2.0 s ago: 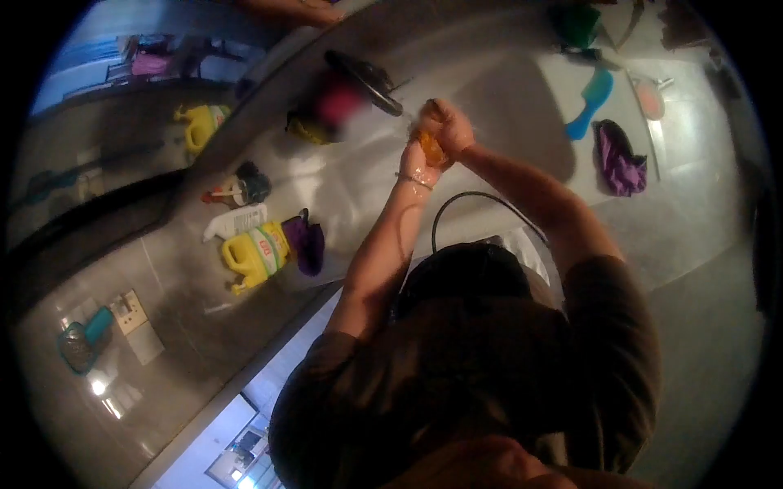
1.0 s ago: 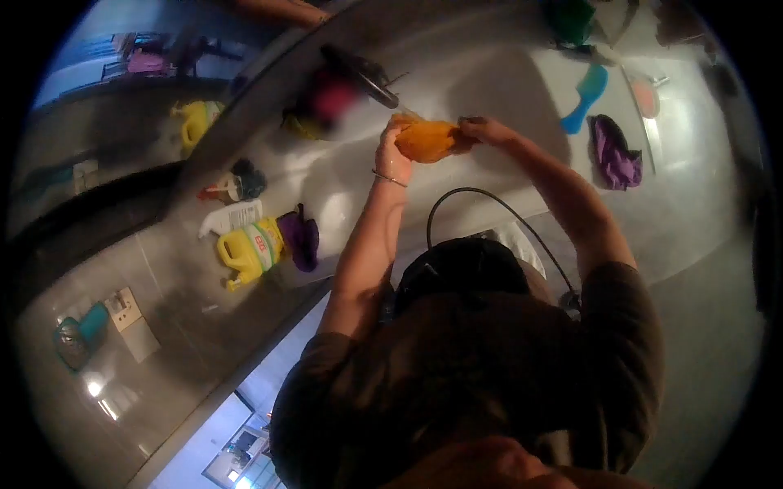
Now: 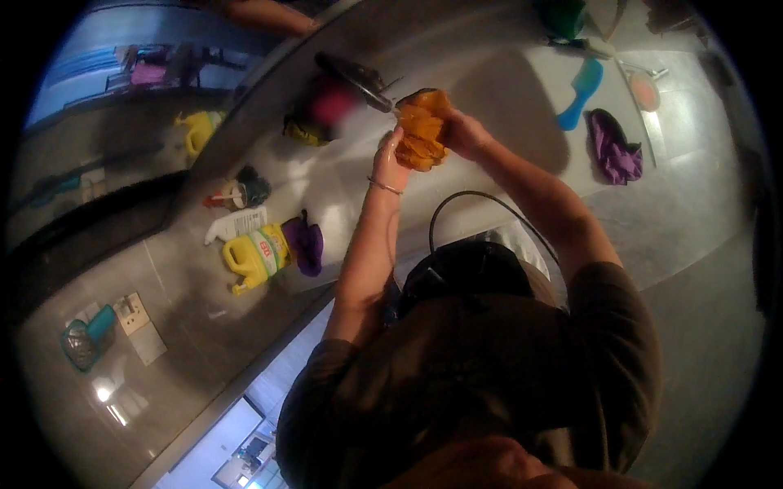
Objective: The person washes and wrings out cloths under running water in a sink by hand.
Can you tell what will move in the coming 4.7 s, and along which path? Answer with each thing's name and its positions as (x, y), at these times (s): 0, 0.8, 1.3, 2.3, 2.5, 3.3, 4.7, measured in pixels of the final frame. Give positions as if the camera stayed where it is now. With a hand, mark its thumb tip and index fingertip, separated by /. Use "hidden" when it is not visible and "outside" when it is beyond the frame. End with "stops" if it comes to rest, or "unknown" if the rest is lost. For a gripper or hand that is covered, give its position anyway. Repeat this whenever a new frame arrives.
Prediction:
orange cloth: (422, 128) (413, 141) (421, 145) (405, 126) (389, 151) (374, 181) (352, 201)
curved metal faucet: (356, 81) (356, 81) (356, 81) (356, 81) (356, 81) (352, 74) (349, 65)
left hand: (396, 128)/(406, 119) (389, 115)/(409, 112) (398, 120)/(417, 113) (381, 138)/(423, 137) (380, 128)/(413, 123) (357, 180)/(366, 165) (329, 212)/(366, 182)
right hand: (438, 110)/(420, 111) (390, 147)/(394, 127) (397, 116)/(407, 108) (403, 141)/(399, 121) (405, 177)/(385, 145) (398, 79)/(387, 88) (327, 173)/(334, 175)

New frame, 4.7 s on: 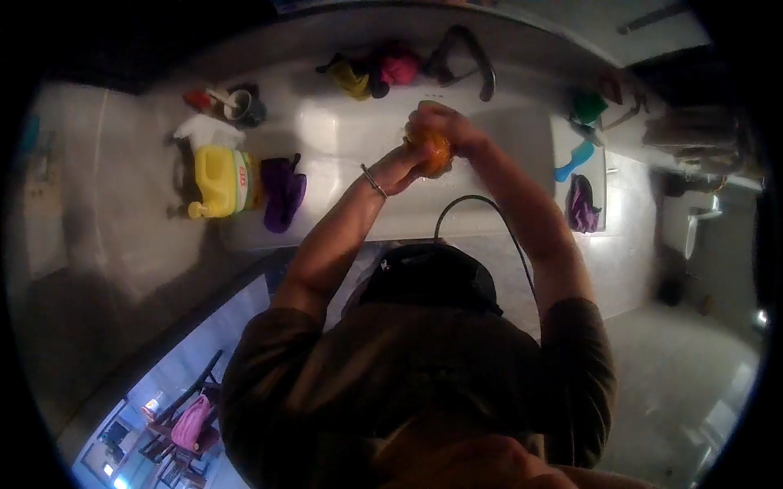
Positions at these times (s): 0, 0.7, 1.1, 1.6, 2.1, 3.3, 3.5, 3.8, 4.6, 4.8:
orange cloth: (432, 150) (420, 155) (404, 134) (398, 143) (398, 139) (380, 132) (378, 136) (379, 139) (372, 146) (350, 157)
left hand: (425, 146)/(448, 142) (429, 144)/(429, 133) (387, 123)/(431, 129) (374, 144)/(431, 145) (435, 146)/(433, 149) (363, 139)/(419, 135) (367, 153)/(421, 142) (415, 151)/(426, 151) (408, 153)/(404, 148) (361, 183)/(352, 166)
right hand: (419, 114)/(418, 120) (398, 115)/(400, 116) (436, 86)/(380, 91) (395, 96)/(371, 84) (370, 107)/(358, 106) (374, 85)/(342, 82) (364, 90)/(338, 95) (361, 113)/(351, 123) (355, 120)/(355, 115) (368, 121)/(373, 105)

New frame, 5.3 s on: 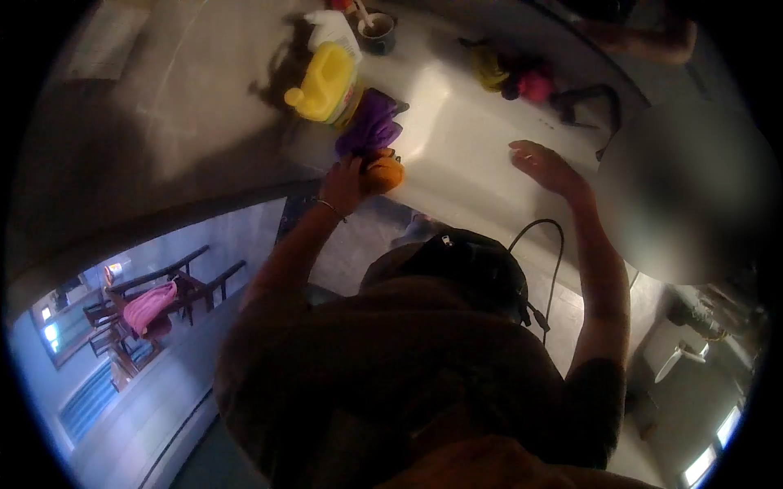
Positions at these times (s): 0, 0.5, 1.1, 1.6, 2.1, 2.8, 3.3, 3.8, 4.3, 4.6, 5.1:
orange cloth: (380, 172) (400, 178) stops
purple and black cloth: (371, 125) (381, 120) (506, 110) (540, 140) (562, 194) (514, 174) (544, 175) (548, 160) (553, 158) (533, 165) (522, 167)
curved metal faucet: (608, 105) (608, 105) (608, 105) (608, 105) (608, 105) (608, 129) (628, 145) stops
left hand: (374, 189)/(358, 157) (371, 133)/(367, 121) (494, 76)/(500, 63) (522, 112)/(520, 93) (528, 181)/(537, 142) (534, 154)/(530, 164) (567, 147)/(567, 162) (574, 162)/(567, 163) (559, 173)/(565, 156) (548, 164)/(548, 165) (536, 147)/(541, 155)
right hand: (515, 160)/(513, 148) (527, 167)/(524, 152) (539, 161)/(554, 117) (562, 173)/(554, 159) (549, 196)/(549, 178) (582, 152)/(584, 132) (576, 173)/(582, 154) (562, 174)/(573, 150) (575, 155)/(570, 136) (562, 151)/(560, 138) (565, 157)/(575, 139)

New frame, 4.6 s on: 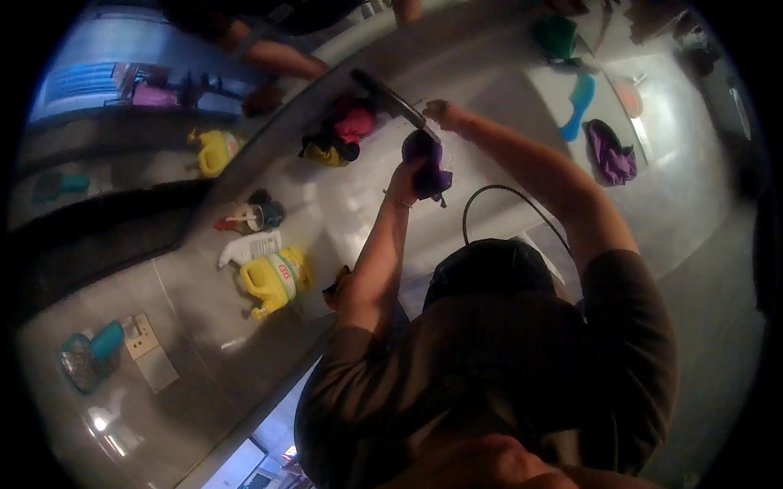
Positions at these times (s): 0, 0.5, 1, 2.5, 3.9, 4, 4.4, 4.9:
purple and black cloth: (426, 165) (420, 178) (421, 201) (375, 228) (399, 183) (399, 186) (358, 171) (346, 252)
left hand: (423, 157)/(432, 150) (400, 161)/(416, 155) (406, 175)/(438, 183) (367, 194)/(398, 200) (387, 183)/(390, 169) (388, 184)/(400, 168) (358, 176)/(365, 176) (344, 234)/(365, 266)
right hand: (428, 128)/(416, 120) (434, 129)/(422, 107) (422, 164)/(403, 159) (386, 192)/(355, 186) (406, 202)/(407, 196) (406, 200)/(407, 197) (408, 164)/(379, 140) (354, 226)/(329, 273)

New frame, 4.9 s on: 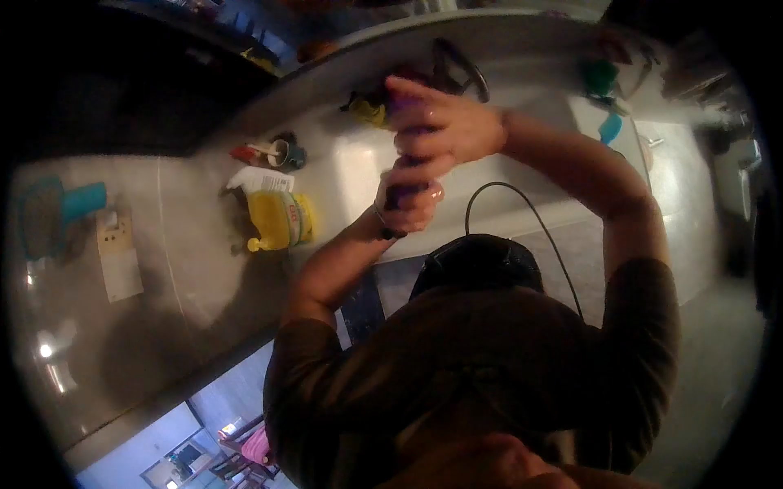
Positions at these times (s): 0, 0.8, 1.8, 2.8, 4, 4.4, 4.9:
purple and black cloth: (405, 165) (403, 155) (428, 136) (416, 181) (426, 141) (424, 144) (459, 157)
left hand: (404, 153)/(416, 186) (419, 173)/(410, 180) (420, 148)/(419, 127) (397, 167)/(437, 180) (424, 151)/(417, 145) (421, 150)/(413, 145) (359, 245)/(341, 219)
right hand: (420, 145)/(390, 173) (413, 135)/(398, 129) (427, 148)/(430, 145) (425, 157)/(395, 163) (438, 141)/(435, 137) (437, 147)/(431, 141) (467, 162)/(461, 140)

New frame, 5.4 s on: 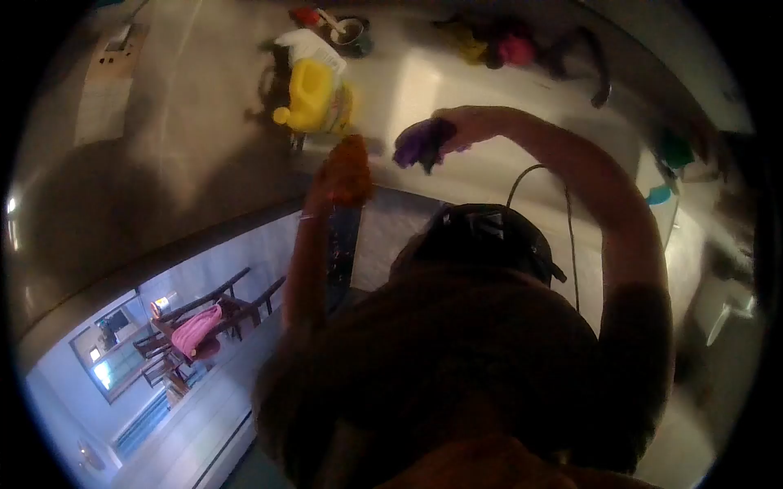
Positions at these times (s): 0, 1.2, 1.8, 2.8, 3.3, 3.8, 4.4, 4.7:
orange cloth: (350, 171) (496, 98) (602, 139) (613, 152) (613, 145) (619, 130) (641, 126) (617, 123)
left hand: (349, 173)/(351, 164) (478, 95)/(469, 79) (573, 136)/(583, 105) (592, 116)/(593, 146) (579, 72)/(596, 94) (551, 72)/(558, 71) (606, 120)/(606, 79) (588, 102)/(595, 101)
right hand: (449, 154)/(437, 137) (514, 108)/(506, 93) (584, 123)/(578, 104) (609, 126)/(600, 101) (606, 123)/(610, 107) (649, 98)/(636, 90) (642, 76)/(632, 54) (663, 79)/(658, 60)

